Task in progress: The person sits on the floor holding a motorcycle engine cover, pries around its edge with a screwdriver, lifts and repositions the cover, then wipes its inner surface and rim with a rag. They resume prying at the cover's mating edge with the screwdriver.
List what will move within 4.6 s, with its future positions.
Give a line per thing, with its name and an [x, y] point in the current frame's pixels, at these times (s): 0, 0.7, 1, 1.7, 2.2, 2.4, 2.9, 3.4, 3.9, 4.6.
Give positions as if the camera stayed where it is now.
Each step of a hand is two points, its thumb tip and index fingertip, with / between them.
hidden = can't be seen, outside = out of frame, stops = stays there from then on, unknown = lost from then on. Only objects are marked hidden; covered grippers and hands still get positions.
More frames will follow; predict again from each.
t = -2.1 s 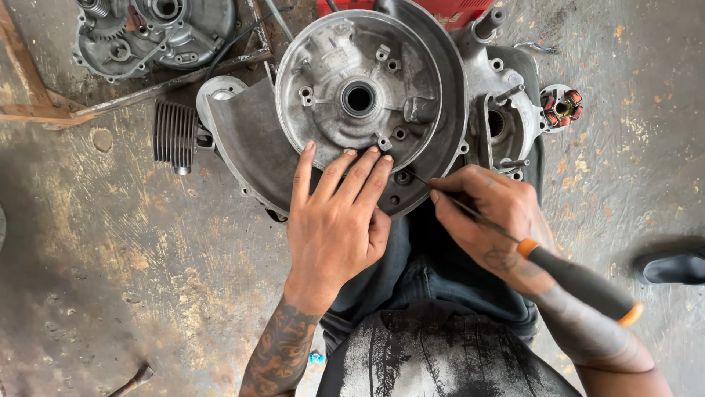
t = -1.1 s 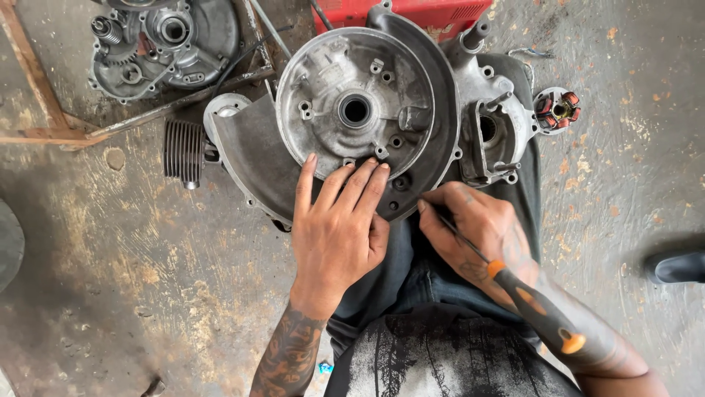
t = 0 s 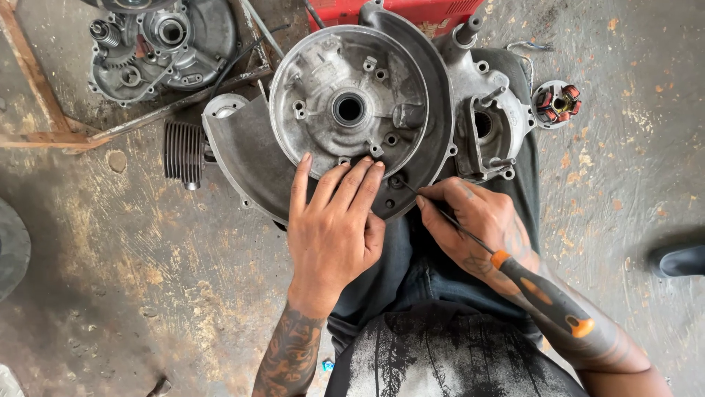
screwdriver with black and orange handle: [500, 259] [507, 258] [507, 261] [509, 252] [510, 249] [501, 253] [492, 261] [497, 270] [506, 262] [614, 225]
right hand: [424, 208]/[428, 200] [426, 213]/[423, 202] [425, 213]/[421, 201] [428, 214]/[420, 196] [428, 215]/[421, 200] [427, 210]/[423, 196] [426, 207]/[427, 194] [424, 217]/[416, 199] [431, 213]/[421, 194] [617, 228]/[618, 221]

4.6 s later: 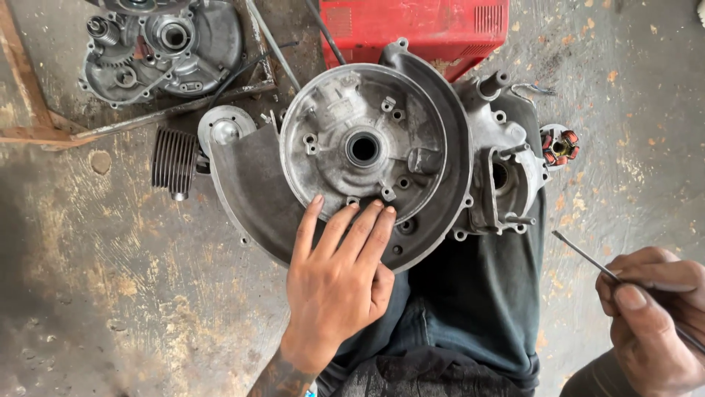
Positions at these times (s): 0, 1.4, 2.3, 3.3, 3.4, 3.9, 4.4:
grey metal engine cover with round housing: [368, 159] [365, 163] [377, 174] stops
screwdriver with black and orange handle: [628, 287] [547, 322] [533, 330] [530, 329] [541, 315] [538, 333] [526, 333]
left hand: [378, 256]/[388, 207] [375, 262]/[387, 209] [381, 266]/[399, 219] stops
right hand: [631, 290]/[633, 283] [453, 262]/[440, 247] [446, 277]/[442, 261] [444, 274]/[446, 264] [445, 274]/[445, 263] [445, 284]/[437, 272] [450, 280]/[443, 262]

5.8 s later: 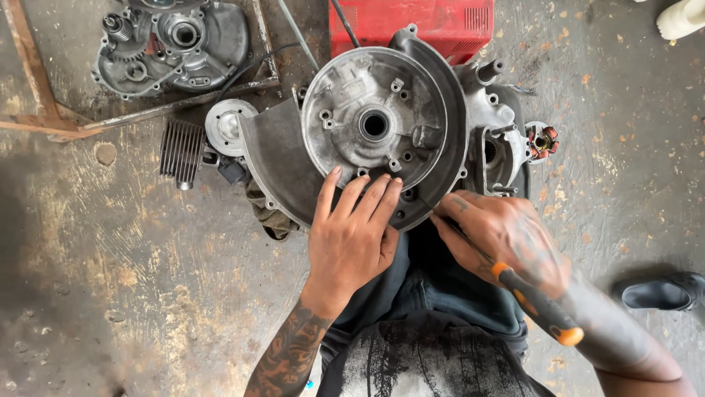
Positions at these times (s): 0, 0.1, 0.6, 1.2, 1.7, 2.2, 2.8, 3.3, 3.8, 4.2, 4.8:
grey metal engine cover with round housing: [378, 136] [380, 136] [377, 137] [380, 138] [376, 140] [368, 150] [388, 152] [409, 129] [432, 148] [397, 70] [380, 143]
screwdriver with black and orange handle: [500, 270] [500, 260] [497, 268] [659, 180] [520, 159] [508, 159] [569, 148] [592, 73] [625, 92] [516, 101] hidden
left hand: [381, 216]/[400, 176] [380, 216]/[400, 176] [382, 217]/[400, 177] [386, 213]/[398, 175] [377, 212]/[399, 174] [250, 194]/[259, 176] [302, 219]/[251, 161] [307, 202]/[309, 119] [326, 269]/[314, 148] [281, 107]/[285, 68] [344, 113]/[336, 97]
right hand: [437, 228]/[440, 220] [434, 231]/[435, 221] [436, 225]/[438, 216] [605, 93]/[580, 86] [488, 108]/[489, 116] [484, 110]/[481, 119] [532, 93]/[500, 102] outside/[563, 18] [616, 14]/outside [478, 37]/[475, 13] [436, 133]/[427, 139]

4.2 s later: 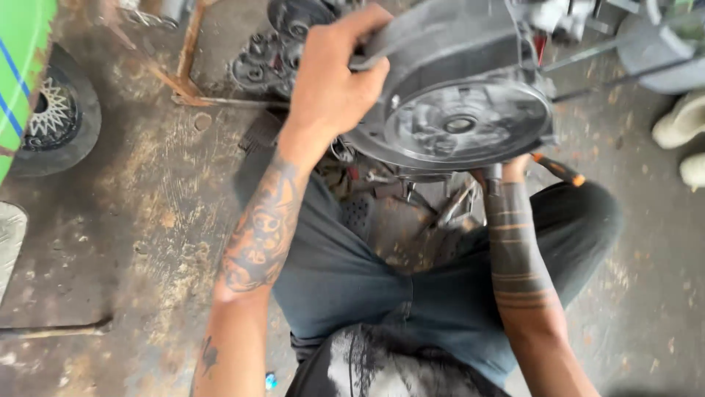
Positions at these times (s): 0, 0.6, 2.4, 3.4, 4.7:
grey metal engine cover with round housing: [454, 97] [426, 162] [392, 166] [387, 147] [393, 147]
screwdriver with black and orange handle: [548, 164] hidden hidden [429, 174] [422, 164]
left hand: [379, 64]/[392, 38] [403, 119]/[400, 108] [369, 140]/[361, 139] [346, 130]/[338, 119] [351, 116]/[343, 129]
right hand: [526, 102]/[528, 85] [471, 181]/[460, 186] [421, 191]/[415, 196] [437, 190]/[441, 198] [416, 186]/[422, 194]

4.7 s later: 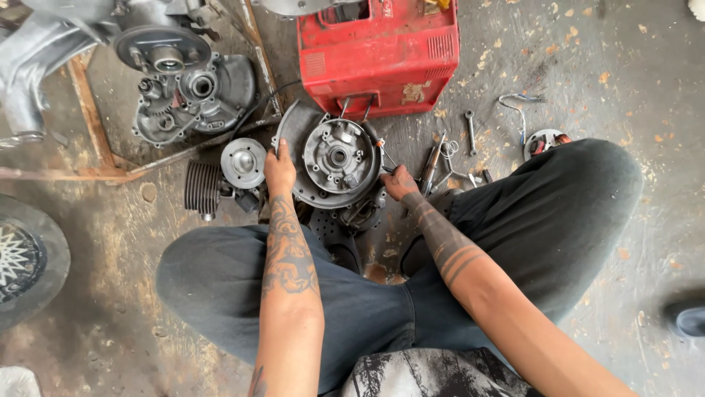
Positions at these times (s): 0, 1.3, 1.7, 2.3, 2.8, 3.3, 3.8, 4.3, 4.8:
grey metal engine cover with round housing: [334, 161] [330, 146] stops
screwdriver with black and orange handle: [382, 146] [418, 110] [424, 134] [423, 123] [429, 98] [389, 170] [429, 172] [461, 161] [438, 156]
olive-brown rag: [272, 199] [272, 199] [272, 199] [272, 199] [272, 199] [272, 199] [287, 199] [284, 181] [282, 164]
left hand: [282, 138]/[283, 150] [317, 137]/[308, 143] [381, 134]/[374, 129] [403, 125]/[420, 118] [419, 114]/[429, 95] [371, 196]/[374, 189] [292, 227]/[289, 217] [301, 203]/[303, 185] [317, 200]/[321, 198]
right hand: [384, 172]/[395, 176] [439, 126]/[447, 143] [453, 115]/[467, 119] [461, 108]/[474, 101] [492, 79]/[504, 29] [406, 137]/[417, 96] [428, 150]/[419, 143] [456, 155]/[451, 152] [392, 171]/[387, 145]

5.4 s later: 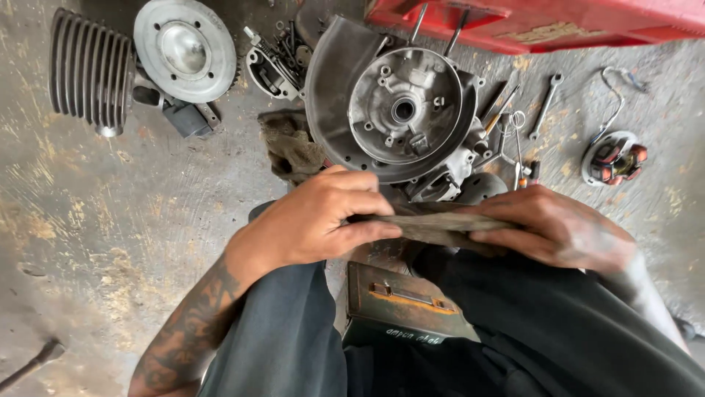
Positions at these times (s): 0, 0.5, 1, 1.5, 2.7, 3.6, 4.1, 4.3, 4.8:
grey metal engine cover with round housing: [395, 110] [395, 110] [395, 110] [395, 110] [395, 110] [404, 122] [402, 118] stops
olive-brown rag: [430, 224] [417, 218] [457, 216] [364, 234] [359, 216] [430, 213] [449, 194] [449, 191] [459, 192]
left hand: [393, 233]/[387, 223] [472, 221]/[480, 220] [341, 206]/[345, 202] [371, 186]/[380, 173] [371, 171]/[369, 172] [350, 155]/[327, 130] stops
right hand: [483, 243]/[463, 229] [562, 232]/[513, 205] [641, 213]/[644, 224] [430, 197]/[426, 189] [410, 191]/[400, 174] [404, 205]/[398, 177] [400, 207]/[399, 186] [404, 209]/[402, 185] [406, 201]/[407, 192]

